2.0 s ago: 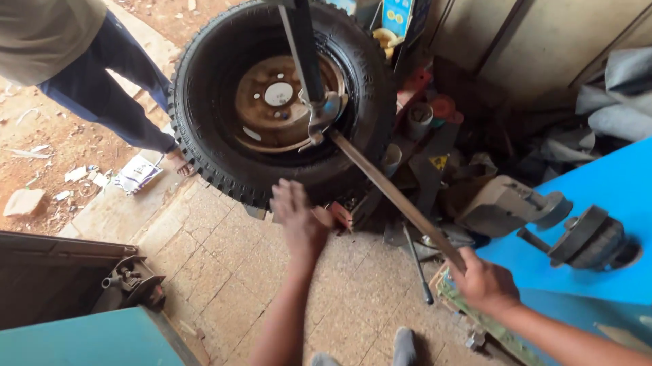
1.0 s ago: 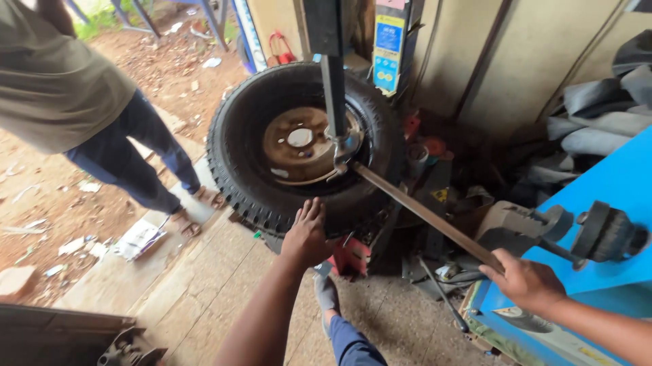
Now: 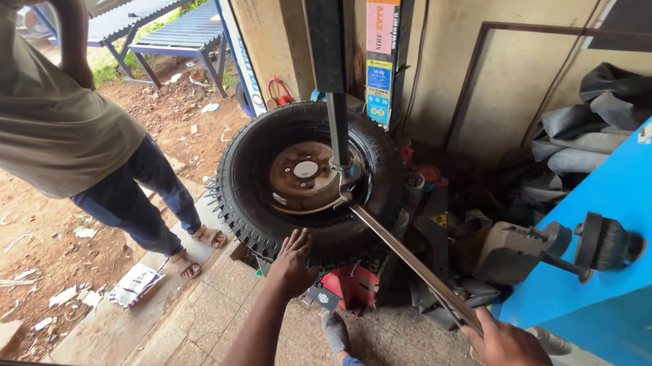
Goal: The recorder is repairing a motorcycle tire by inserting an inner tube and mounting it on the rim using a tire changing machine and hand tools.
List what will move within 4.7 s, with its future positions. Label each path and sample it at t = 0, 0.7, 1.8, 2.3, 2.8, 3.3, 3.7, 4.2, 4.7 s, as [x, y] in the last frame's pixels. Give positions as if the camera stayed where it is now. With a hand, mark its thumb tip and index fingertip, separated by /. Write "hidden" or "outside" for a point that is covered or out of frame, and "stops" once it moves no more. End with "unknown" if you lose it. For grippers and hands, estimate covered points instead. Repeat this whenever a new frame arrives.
long steel tire lever: [420, 270] [419, 272] [415, 276] [413, 276] [403, 286] [430, 292] [437, 289] [431, 285] [427, 275]
left hand: [316, 269]/[308, 234] [315, 264]/[307, 233] [312, 259]/[306, 235] [321, 254]/[308, 236] [318, 245]/[308, 238] [311, 221]/[309, 218] [310, 216]/[309, 214] [317, 219]/[317, 216] [320, 221]/[317, 223]
right hand: [467, 330]/[478, 314] [466, 333]/[480, 324] [462, 339]/[475, 322] [459, 339]/[468, 315] [446, 350]/[455, 324] [485, 348]/[506, 332] [499, 360]/[510, 336] [488, 354]/[505, 335] [483, 339]/[494, 316]

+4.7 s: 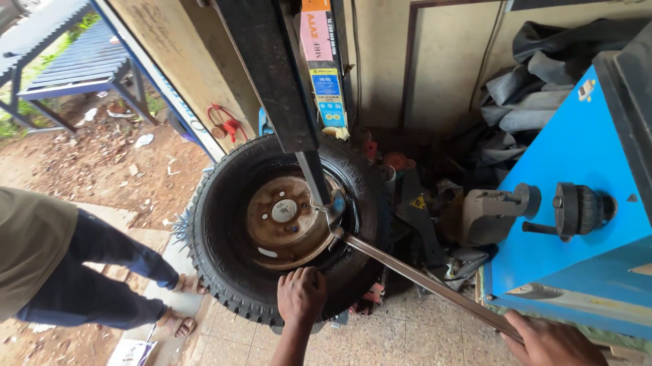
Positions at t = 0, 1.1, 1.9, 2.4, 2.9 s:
long steel tire lever: [436, 288] [434, 287] [471, 294] [458, 310] [396, 359]
left hand: [317, 272]/[315, 274] [316, 276]/[314, 273] outside unknown
right hand: [509, 341]/[509, 311] [502, 343]/[510, 314] [482, 316]/[492, 320] [492, 324]/[477, 321] outside

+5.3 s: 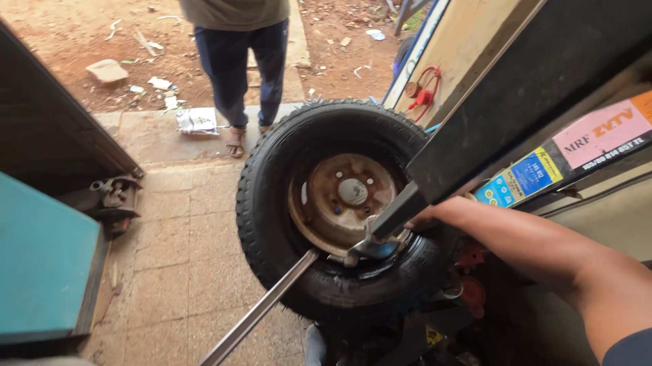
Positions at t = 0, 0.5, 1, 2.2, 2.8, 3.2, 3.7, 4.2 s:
long steel tire lever: hidden hidden [244, 331] [247, 340] [247, 340] [247, 340] [240, 330] [244, 306]
right hand: [402, 214]/[394, 212] [409, 219]/[397, 212] [409, 231]/[407, 226] [411, 239]/[405, 228] [405, 229]/[390, 213] [403, 230]/[383, 213] [413, 236]/[422, 237] [307, 362]/outside

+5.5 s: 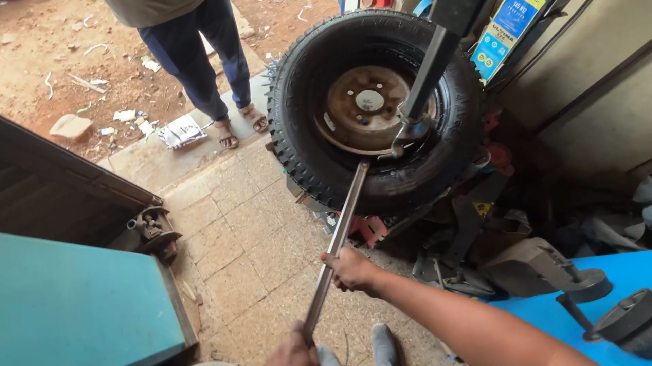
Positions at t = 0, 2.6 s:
long steel tire lever: [335, 249] [259, 220]
left hand: [307, 335]/[300, 322] [206, 271]/[203, 265]
right hand: [321, 254]/[331, 271] [242, 219]/[252, 250]

